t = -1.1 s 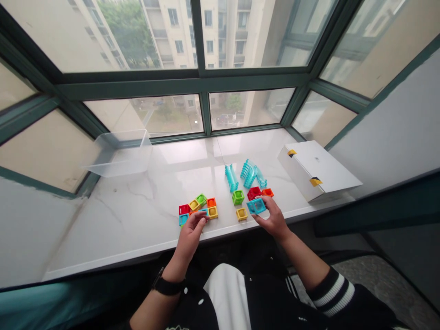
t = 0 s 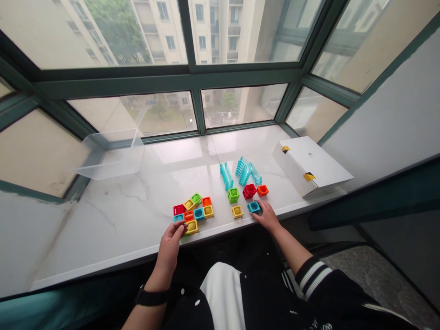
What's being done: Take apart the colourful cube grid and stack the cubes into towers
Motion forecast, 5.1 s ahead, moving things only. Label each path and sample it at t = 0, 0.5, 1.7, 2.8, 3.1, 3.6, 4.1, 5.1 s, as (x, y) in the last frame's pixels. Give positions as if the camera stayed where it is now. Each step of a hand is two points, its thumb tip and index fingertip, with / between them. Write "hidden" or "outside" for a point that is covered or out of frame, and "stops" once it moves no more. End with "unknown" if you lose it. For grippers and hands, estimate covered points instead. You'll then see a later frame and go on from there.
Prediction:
right hand: (252, 213)/(254, 202) (254, 212)/(257, 200) (247, 196)/(253, 183) (247, 196)/(255, 182) (247, 194)/(259, 178) (270, 204)/(266, 198) (264, 201)/(261, 192) (211, 223)/(205, 218)

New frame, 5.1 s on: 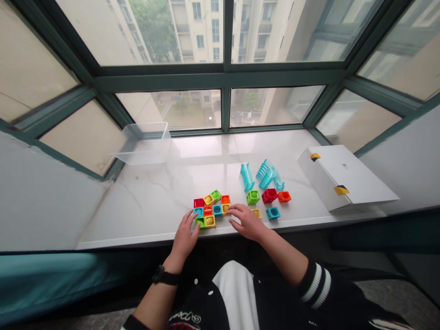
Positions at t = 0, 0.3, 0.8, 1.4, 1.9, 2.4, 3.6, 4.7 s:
yellow cube: (210, 222) (210, 222) (217, 222) (221, 222) (242, 222) (239, 231) (275, 212) (258, 212)
left hand: (199, 224)/(199, 213) (200, 225)/(204, 216) (208, 230)/(210, 218) (207, 229)/(210, 220) (212, 228)/(210, 215) (231, 235)/(237, 219) (255, 222)/(252, 207) (252, 219)/(253, 209)
right hand: (231, 220)/(225, 215) (222, 229)/(215, 217) (225, 229)/(220, 223) (227, 222)/(224, 223) (245, 223)/(245, 215) (237, 235)/(235, 218) (275, 218)/(274, 207) (262, 217)/(258, 205)

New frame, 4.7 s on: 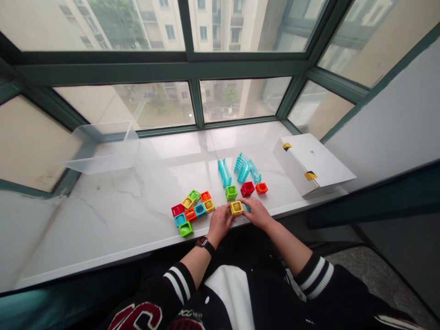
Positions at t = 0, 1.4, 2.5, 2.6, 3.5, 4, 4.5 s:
green cube: (186, 229) (186, 229) (186, 230) (184, 231) (187, 229) (199, 228) (202, 223)
left hand: (232, 216)/(232, 206) (225, 222)/(222, 205) (182, 237)/(186, 236) (181, 237)/(185, 238) (181, 233)/(178, 235) (189, 238)/(190, 236) (200, 235)/(196, 219)
right hand: (241, 212)/(236, 201) (242, 212)/(237, 201) (206, 236)/(195, 215) (206, 237)/(195, 215) (197, 235)/(193, 219) (199, 234)/(200, 218) (203, 235)/(202, 212)

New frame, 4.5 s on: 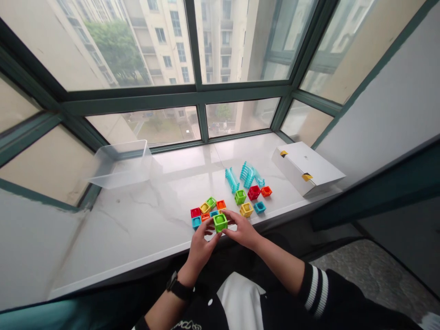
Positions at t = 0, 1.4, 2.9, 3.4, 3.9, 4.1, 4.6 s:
green cube: (220, 222) (243, 189) stops
left hand: (220, 232)/(214, 219) (239, 197)/(238, 186) (235, 200)/(234, 189) (206, 212)/(207, 206) (209, 217)/(208, 215) (209, 218)/(208, 216) (208, 219)/(208, 218)
right hand: (223, 231)/(220, 211) (248, 194)/(243, 181) (246, 197)/(240, 186) (248, 195)/(242, 186) (225, 226)/(221, 222) (224, 230)/(218, 224) (221, 232)/(216, 227)

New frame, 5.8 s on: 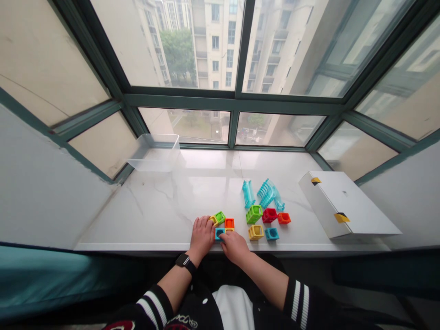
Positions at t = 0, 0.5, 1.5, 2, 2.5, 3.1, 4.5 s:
blue cube: (219, 235) (219, 235) (224, 230) (229, 223) (232, 234) (236, 228) (274, 230)
left hand: (213, 226)/(215, 224) (212, 226)/(214, 224) (211, 225)/(213, 221) (228, 232)/(224, 214) (231, 242)/(228, 228) (233, 238)/(227, 224) (266, 252)/(266, 223)
right hand: (222, 244)/(220, 241) (223, 239)/(219, 239) (232, 232)/(229, 233) (236, 234)/(232, 228) (232, 242)/(231, 226) (234, 242)/(237, 217) (268, 236)/(277, 214)

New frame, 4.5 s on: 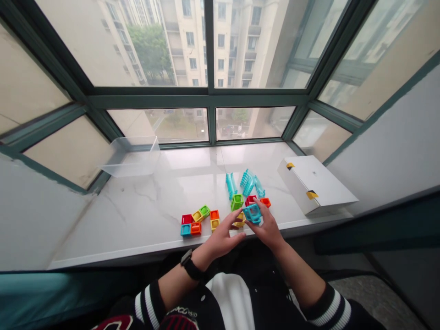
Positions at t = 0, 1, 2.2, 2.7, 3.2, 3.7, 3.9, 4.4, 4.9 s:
left hand: (245, 234)/(244, 209) (263, 240)/(256, 218) (231, 249)/(237, 234) (186, 227)/(187, 221) (191, 225)/(193, 218) (194, 225)/(195, 214) (190, 229)/(191, 217) (192, 236)/(192, 219) (196, 237)/(197, 220)
right hand: (248, 220)/(254, 199) (255, 221)/(258, 210) (253, 222)/(257, 210) (253, 222)/(259, 208) (260, 214)/(257, 206) (217, 239)/(213, 224) (216, 239)/(212, 226) (214, 239)/(209, 227) (211, 242)/(203, 226)

